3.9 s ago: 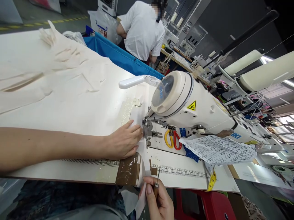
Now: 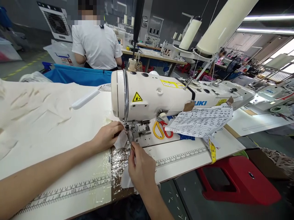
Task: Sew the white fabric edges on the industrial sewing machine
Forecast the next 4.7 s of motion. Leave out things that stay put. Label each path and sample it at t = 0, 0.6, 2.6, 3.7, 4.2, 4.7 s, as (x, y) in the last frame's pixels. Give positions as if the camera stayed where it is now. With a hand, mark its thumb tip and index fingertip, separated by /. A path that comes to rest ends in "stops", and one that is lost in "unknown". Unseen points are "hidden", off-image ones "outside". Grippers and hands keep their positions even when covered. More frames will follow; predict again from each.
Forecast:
sheer white fabric piece: (122, 150) (123, 149) (131, 179) (120, 173) (119, 170) (105, 177)
wooden-handled awl: (132, 146) (132, 146) (146, 184) (132, 158) (131, 154) (106, 169)
left hand: (122, 131)/(123, 133) (125, 130)/(122, 133) (121, 138)/(128, 135) (119, 139)/(127, 135) (120, 142)/(126, 136) (124, 137)/(123, 139)
right hand: (135, 150)/(131, 143) (136, 149)/(132, 143) (139, 186)/(135, 182) (130, 162)/(126, 158) (129, 157)/(125, 154) (111, 175)/(103, 163)

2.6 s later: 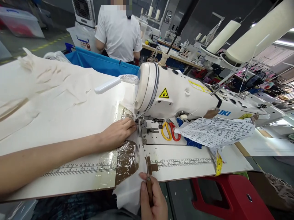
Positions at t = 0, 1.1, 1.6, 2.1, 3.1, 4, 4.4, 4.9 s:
sheer white fabric piece: (136, 171) (126, 163) (126, 160) (113, 164) (129, 145) (129, 142) stops
wooden-handled awl: (149, 179) (140, 152) (140, 148) (120, 157) (142, 141) stops
left hand: (131, 130)/(137, 129) (129, 131)/(137, 128) (130, 134)/(135, 129) (133, 130)/(131, 132) (133, 125)/(134, 128) (136, 124)/(134, 127) stops
right hand: (143, 180)/(138, 174) (139, 155)/(133, 150) (138, 150)/(133, 147) (124, 163)/(117, 150) (145, 145)/(141, 139) stops

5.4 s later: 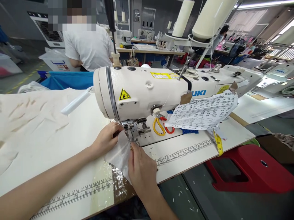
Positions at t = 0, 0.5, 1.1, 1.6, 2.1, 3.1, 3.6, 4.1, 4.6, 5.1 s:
sheer white fabric piece: (120, 153) (120, 155) (126, 175) (127, 173) (126, 172) (123, 159) (122, 159) (123, 146) (119, 135) (115, 130)
wooden-handled awl: (131, 146) (131, 145) (141, 185) (141, 179) (137, 169) (128, 157) (131, 162) (153, 168) stops
left hand: (122, 132)/(123, 133) (119, 132)/(123, 135) (122, 144)/(127, 138) (122, 148)/(128, 137) (125, 153)/(129, 139) (123, 148)/(127, 137) (122, 146)/(127, 138) (127, 153)/(129, 142) (125, 156)/(129, 143) (126, 157)/(130, 143)
right hand: (135, 150)/(131, 143) (135, 149)/(132, 143) (144, 191)/(137, 182) (145, 186)/(138, 173) (142, 173)/(135, 166) (134, 161)/(127, 155) (130, 167)/(128, 160) (148, 171)/(146, 165) (147, 171)/(146, 166) (147, 172)/(148, 164)

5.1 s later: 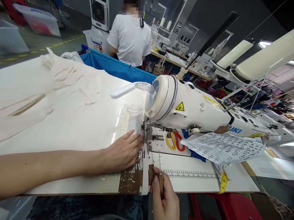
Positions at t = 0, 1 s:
sheer white fabric piece: (136, 125) (135, 117)
wooden-handled awl: (161, 176) (141, 157)
left hand: (138, 154)/(144, 143) (138, 145)/(141, 137)
right hand: (157, 177)/(154, 169) (140, 155)/(137, 148)

